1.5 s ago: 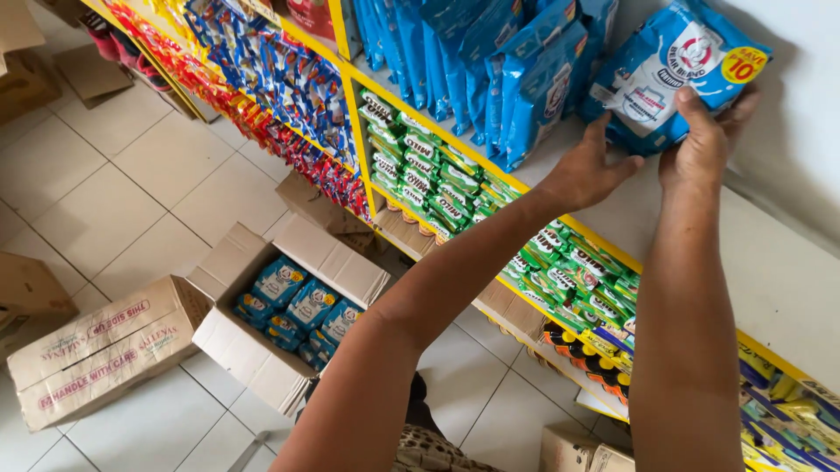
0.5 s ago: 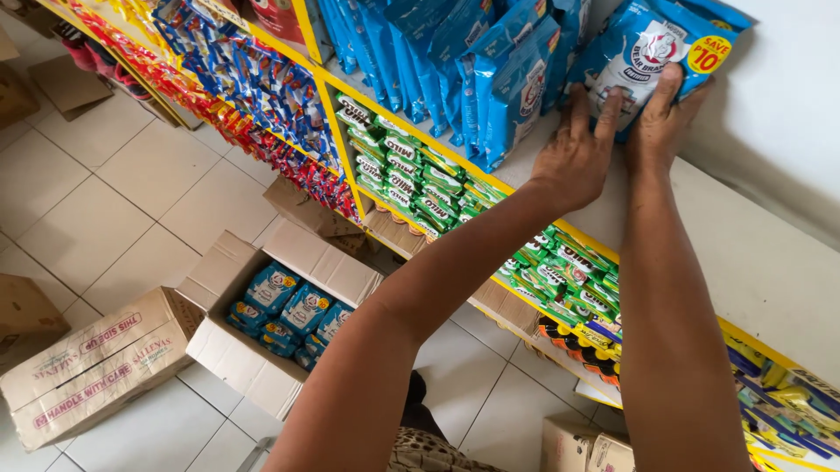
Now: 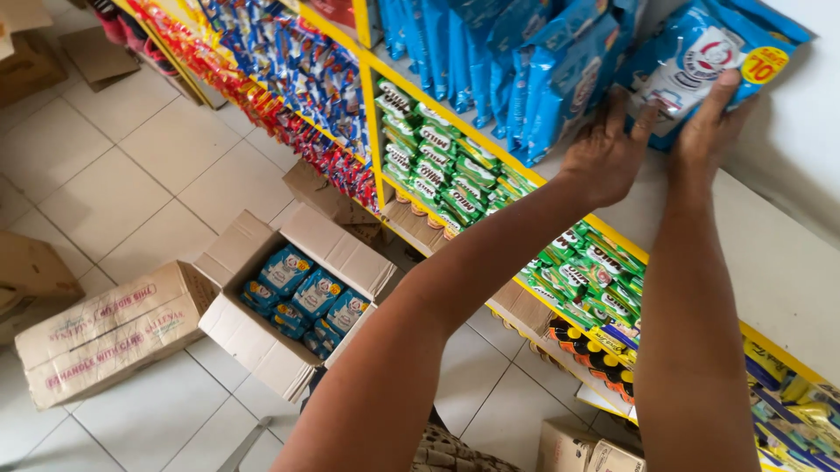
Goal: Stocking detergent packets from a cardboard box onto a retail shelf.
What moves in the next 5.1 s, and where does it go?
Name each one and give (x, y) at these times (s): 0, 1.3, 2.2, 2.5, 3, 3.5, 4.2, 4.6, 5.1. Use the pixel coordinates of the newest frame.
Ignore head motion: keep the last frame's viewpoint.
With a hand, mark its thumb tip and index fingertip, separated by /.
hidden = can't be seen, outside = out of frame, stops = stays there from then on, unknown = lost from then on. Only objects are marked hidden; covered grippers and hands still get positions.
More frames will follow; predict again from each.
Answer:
blue Bear Brand packet bunch: (700, 71) hidden hidden hidden hidden hidden (684, 80) stops
blue Bear Brand packet bunch: (316, 292) (316, 292) (316, 292) (325, 278) (316, 285) (303, 321) (427, 297) (567, 266) (614, 208)
left hand: (626, 154)/(649, 99) (311, 360)/(311, 347) (318, 300)/(304, 287) (326, 295)/(307, 279) (317, 298)/(306, 294) (302, 337)/(301, 332) (403, 277)/(404, 267) (547, 298)/(518, 202) (586, 227)/(568, 158)
right hand: (734, 74)/(744, 66) (501, 239)/(515, 231) (344, 304)/(346, 305) (342, 304)/(344, 302) (345, 305)/(343, 314) (318, 327)/(324, 321) (461, 302)/(468, 281) (600, 267)/(597, 249) (665, 169)/(653, 165)

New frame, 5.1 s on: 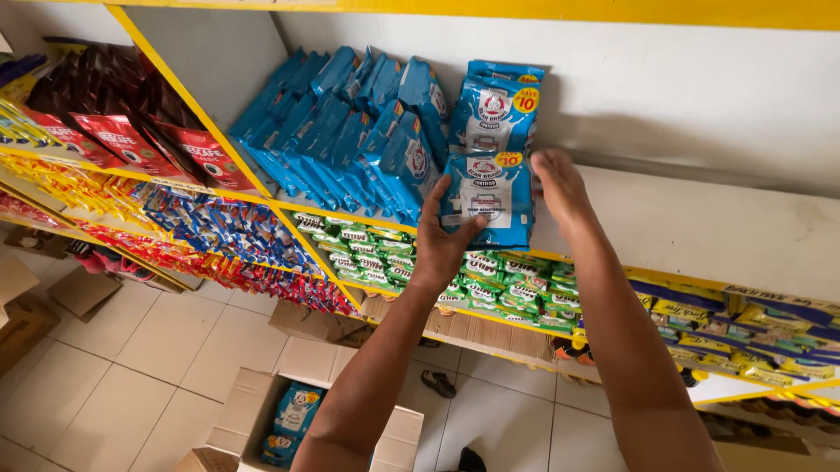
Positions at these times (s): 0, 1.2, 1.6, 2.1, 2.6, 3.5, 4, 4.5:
blue Bear Brand packet bunch: (488, 198) (494, 165) (493, 146) (496, 147) (490, 144) (501, 158) hidden hidden
left hand: (487, 221)/(452, 180) (489, 188)/(461, 144) (475, 170)/(460, 134) (473, 163)/(473, 119) (509, 160)/(485, 119) (506, 177)/(488, 138) (333, 316)/(335, 300) (336, 448)/(333, 439)
right hand: (536, 158)/(534, 159) (544, 117)/(546, 110) (517, 139)/(528, 136) (509, 144)/(530, 139) (513, 141)/(523, 137) (517, 147)/(537, 137) unknown

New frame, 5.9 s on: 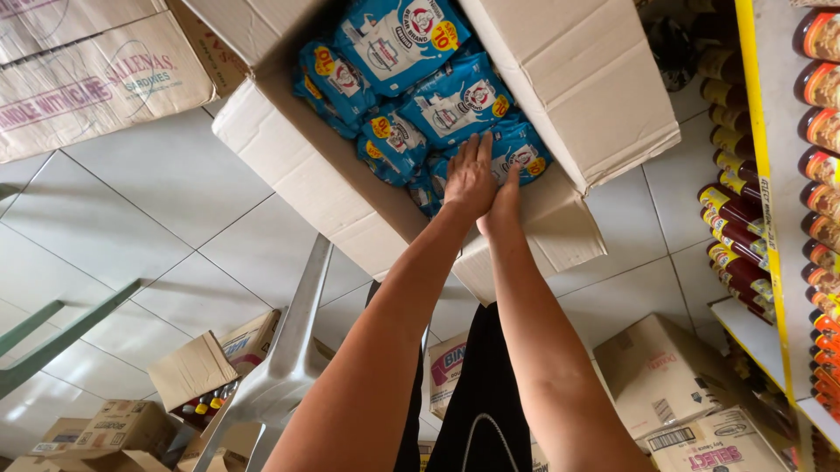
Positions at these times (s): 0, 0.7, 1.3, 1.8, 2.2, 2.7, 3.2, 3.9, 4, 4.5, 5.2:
blue Bear Brand packet bunch: (508, 157) (489, 173) (536, 340) outside outside hidden hidden hidden hidden hidden hidden
left hand: (490, 174)/(484, 131) (474, 199)/(461, 173) (522, 435)/(492, 326) outside unknown
right hand: (518, 164)/(485, 154) (492, 192)/(502, 184) (594, 385)/(590, 346) outside unknown

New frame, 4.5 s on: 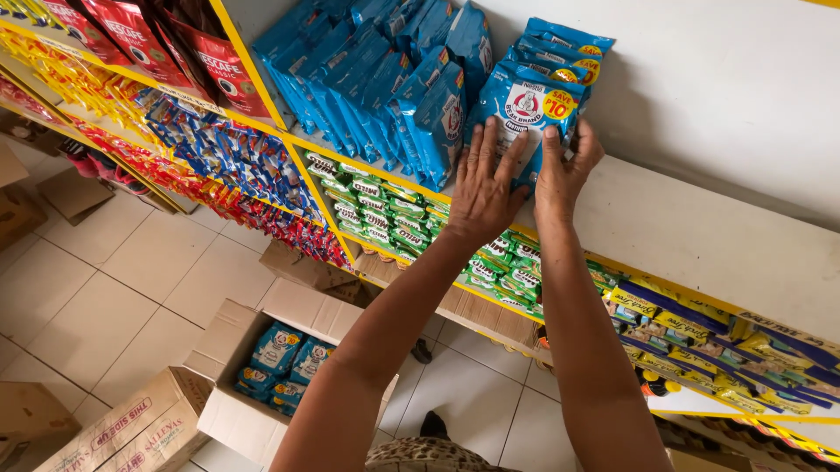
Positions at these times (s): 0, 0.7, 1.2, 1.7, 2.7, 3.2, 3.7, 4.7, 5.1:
blue Bear Brand packet bunch: (567, 43) (567, 43) (535, 163) (539, 168) (511, 182) (506, 178) (508, 174) hidden hidden
blue Bear Brand packet bunch: (551, 68) (551, 68) (542, 137) (541, 150) (520, 148) (513, 144) (517, 138) hidden hidden
blue Bear Brand packet bunch: (525, 123) (521, 131) (534, 100) (537, 116) (531, 96) (527, 95) (530, 86) hidden hidden
left hand: (523, 188)/(521, 133) (534, 203)/(520, 136) (576, 120)/(545, 73) (560, 199)/(551, 128) (542, 239)/(508, 181) (529, 232)/(510, 178) (529, 234)/(507, 176) (472, 276)/(481, 247) (377, 365)/(380, 354)
right hand: (552, 131)/(575, 117) (589, 97)/(570, 92) (575, 106)/(549, 124) (620, 96)/(596, 94) (595, 85)/(566, 70) (594, 93)/(563, 74) (597, 100)/(572, 69) (563, 227)/(588, 211) (366, 323)/(363, 313)

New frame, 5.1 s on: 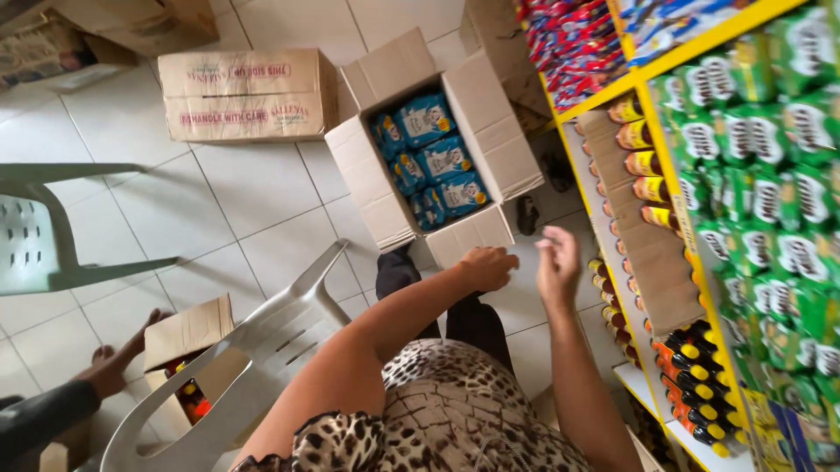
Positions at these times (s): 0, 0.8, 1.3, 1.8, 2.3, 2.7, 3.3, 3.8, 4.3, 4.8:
blue Bear Brand packet bunch: (429, 207) (429, 207) (451, 212) (441, 191) (495, 199) (574, 353) outside outside outside outside
left hand: (508, 278)/(516, 269) (451, 213)/(439, 203) (451, 212)/(442, 210) (425, 206)/(423, 201) (462, 209)/(469, 178) (542, 311)/(585, 246) (679, 424)/(702, 389) outside outside outside
right hand: (546, 243)/(551, 229) (474, 232)/(459, 232) (466, 230)/(455, 232) (451, 224)/(448, 222) (505, 241)/(519, 217) (584, 328)/(596, 291) (707, 469)/(716, 463) outside outside outside

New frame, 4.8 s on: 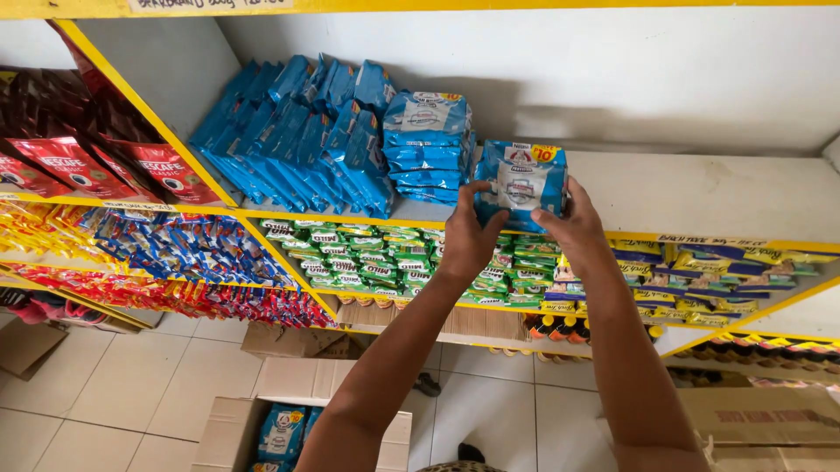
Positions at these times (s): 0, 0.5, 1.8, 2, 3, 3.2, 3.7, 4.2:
blue Bear Brand packet bunch: (521, 185) (516, 169) (511, 166) (512, 168) hidden hidden hidden hidden
blue Bear Brand packet bunch: hidden hidden hidden hidden (316, 458) (316, 458) (316, 458) (356, 438)
left hand: (506, 219)/(483, 187) (501, 203)/(495, 177) (481, 221)/(486, 195) (483, 222)/(487, 195) outside/(367, 465) outside outside/(332, 469) (352, 430)/(353, 432)
right hand: (535, 214)/(554, 180) (529, 193)/(549, 163) (530, 195)/(536, 166) (532, 196)/(539, 171) (404, 406)/(394, 402) (379, 429)/(372, 425) (351, 442)/(350, 443) (377, 417)/(380, 427)

